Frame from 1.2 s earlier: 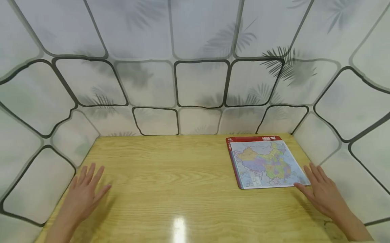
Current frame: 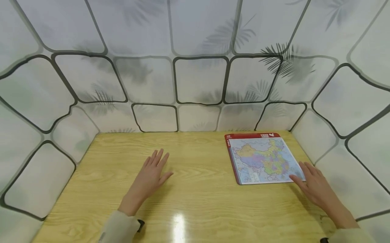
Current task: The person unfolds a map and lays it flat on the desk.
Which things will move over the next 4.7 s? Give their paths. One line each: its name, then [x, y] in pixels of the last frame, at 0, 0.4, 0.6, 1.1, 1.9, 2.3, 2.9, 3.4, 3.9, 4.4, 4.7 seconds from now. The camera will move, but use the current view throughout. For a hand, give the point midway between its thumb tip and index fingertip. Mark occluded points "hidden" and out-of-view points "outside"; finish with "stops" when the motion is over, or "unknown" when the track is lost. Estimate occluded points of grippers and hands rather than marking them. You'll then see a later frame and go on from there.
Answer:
foldable map with red border: [263, 157] [263, 157] [263, 157] [263, 157] [261, 157] [260, 158] [250, 160] [240, 162] [229, 165] [217, 167] [210, 168]
left hand: [170, 163] [193, 165] [207, 166] [227, 169] [238, 172] [235, 174] [224, 176] [213, 179] [201, 182] [187, 185] [180, 187]
right hand: [295, 168] [294, 168] [294, 167] [295, 167] [293, 171] [289, 174] [278, 178] [268, 182] [256, 185] [243, 188] [236, 189]

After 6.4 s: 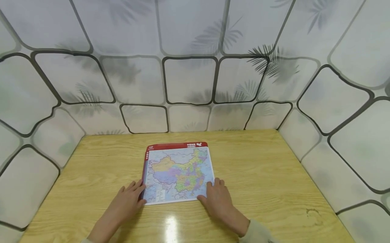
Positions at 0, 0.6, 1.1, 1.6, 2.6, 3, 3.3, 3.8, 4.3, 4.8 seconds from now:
foldable map with red border: [179, 172] [178, 173] [176, 173] [174, 174] [172, 177] [171, 178] [170, 179] [170, 180] [173, 180] [173, 180]
left hand: [146, 193] [146, 193] [147, 197] [148, 202] [157, 212] [161, 215] [162, 216] [161, 206] [143, 178] [139, 175]
right hand: [204, 194] [204, 193] [204, 191] [205, 186] [204, 175] [203, 171] [202, 169] [202, 165] [202, 173] [195, 188]

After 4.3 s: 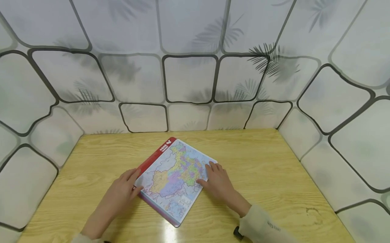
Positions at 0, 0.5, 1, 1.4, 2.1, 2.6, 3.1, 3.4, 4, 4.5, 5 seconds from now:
left hand: [142, 178] [138, 175] [140, 179] [140, 183] [144, 196] [145, 199] [146, 203] stops
right hand: [202, 173] [195, 187] [195, 191] [197, 186] [201, 179] [200, 175] [200, 173] [197, 174] [174, 192] [184, 189] [198, 189]

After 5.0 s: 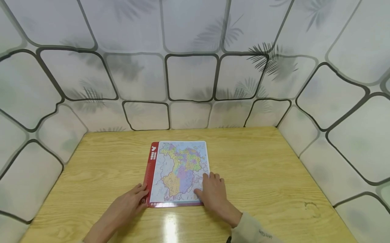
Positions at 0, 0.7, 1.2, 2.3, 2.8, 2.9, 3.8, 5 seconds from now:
foldable map with red border: [179, 173] [179, 173] [180, 173] [185, 169] [185, 169] [186, 169] [195, 167] [196, 168]
left hand: [148, 197] [149, 197] [148, 197] [144, 198] [137, 201] [135, 201] [125, 195] [114, 194]
right hand: [199, 185] [205, 180] [206, 185] [221, 178] [228, 173] [230, 173] [253, 172] [272, 175]

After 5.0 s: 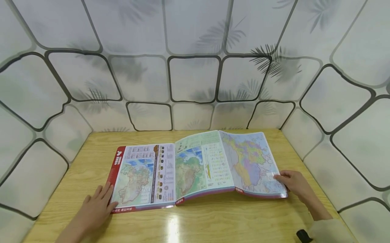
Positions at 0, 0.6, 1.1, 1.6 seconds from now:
left hand: [116, 194] [108, 190] stops

